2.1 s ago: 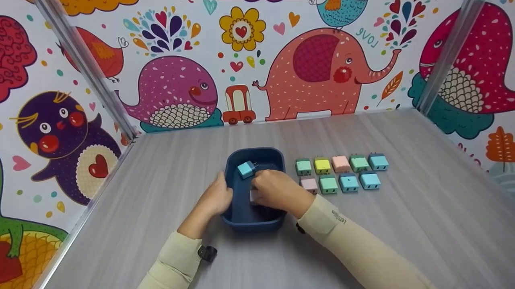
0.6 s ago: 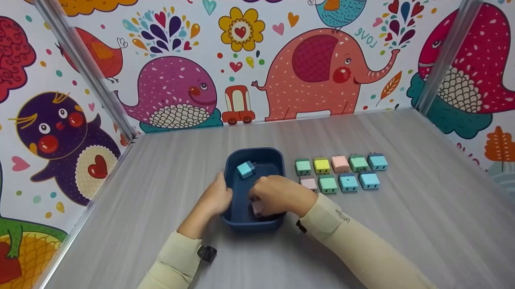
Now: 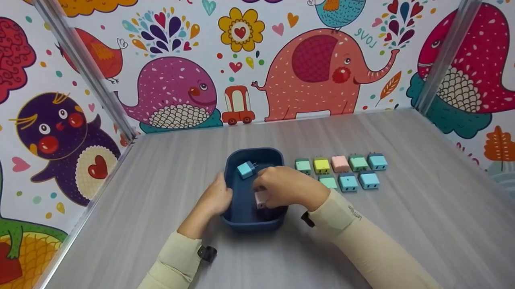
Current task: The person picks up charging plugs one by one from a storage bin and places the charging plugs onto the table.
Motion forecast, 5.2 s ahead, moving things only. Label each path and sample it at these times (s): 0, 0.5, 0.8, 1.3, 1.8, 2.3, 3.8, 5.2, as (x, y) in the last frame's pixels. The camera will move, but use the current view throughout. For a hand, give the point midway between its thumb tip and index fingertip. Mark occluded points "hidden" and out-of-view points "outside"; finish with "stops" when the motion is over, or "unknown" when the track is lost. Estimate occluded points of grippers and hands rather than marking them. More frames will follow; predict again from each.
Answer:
pink charging plug: (262, 198) (267, 193) (271, 188) (290, 181) (316, 173) (353, 170) (388, 174) (388, 179)
right hand: (258, 203) (263, 197) (266, 193) (284, 186) (311, 180) (347, 176) (381, 176) (380, 180)

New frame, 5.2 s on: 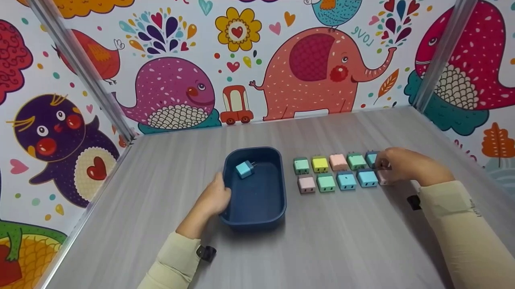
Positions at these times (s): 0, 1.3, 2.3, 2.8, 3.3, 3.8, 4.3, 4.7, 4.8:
right hand: (379, 178) (378, 180) (339, 174) (310, 174) (274, 176) (247, 181) (243, 185) stops

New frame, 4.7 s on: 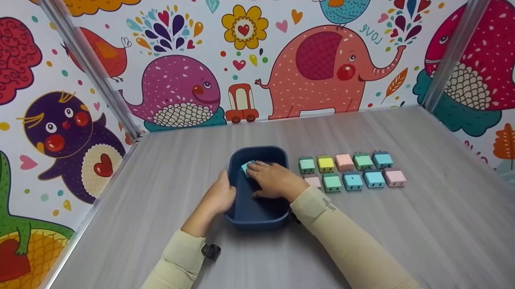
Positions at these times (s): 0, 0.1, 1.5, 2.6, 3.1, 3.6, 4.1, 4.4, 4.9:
light blue charging plug: (248, 169) (248, 169) (256, 184) (262, 194) (262, 194) (261, 198) (259, 198) (259, 193) (264, 193)
right hand: (248, 186) (249, 187) (257, 193) (260, 190) (259, 194) (258, 199) (255, 201) (255, 196) (259, 196)

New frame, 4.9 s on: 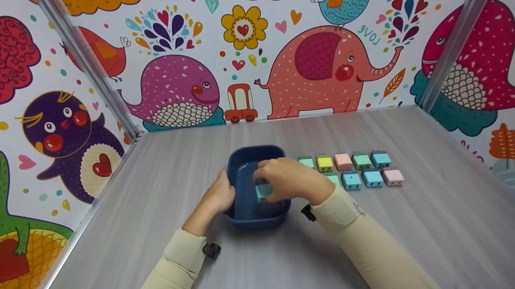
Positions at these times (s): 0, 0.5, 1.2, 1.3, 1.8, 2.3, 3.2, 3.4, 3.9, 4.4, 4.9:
light blue charging plug: (264, 192) (281, 191) (296, 195) (296, 194) (306, 194) (314, 203) (316, 209) stops
right hand: (259, 196) (276, 196) (291, 200) (291, 199) (301, 200) (312, 208) (316, 211) (317, 210) (319, 207) (313, 203) (313, 160)

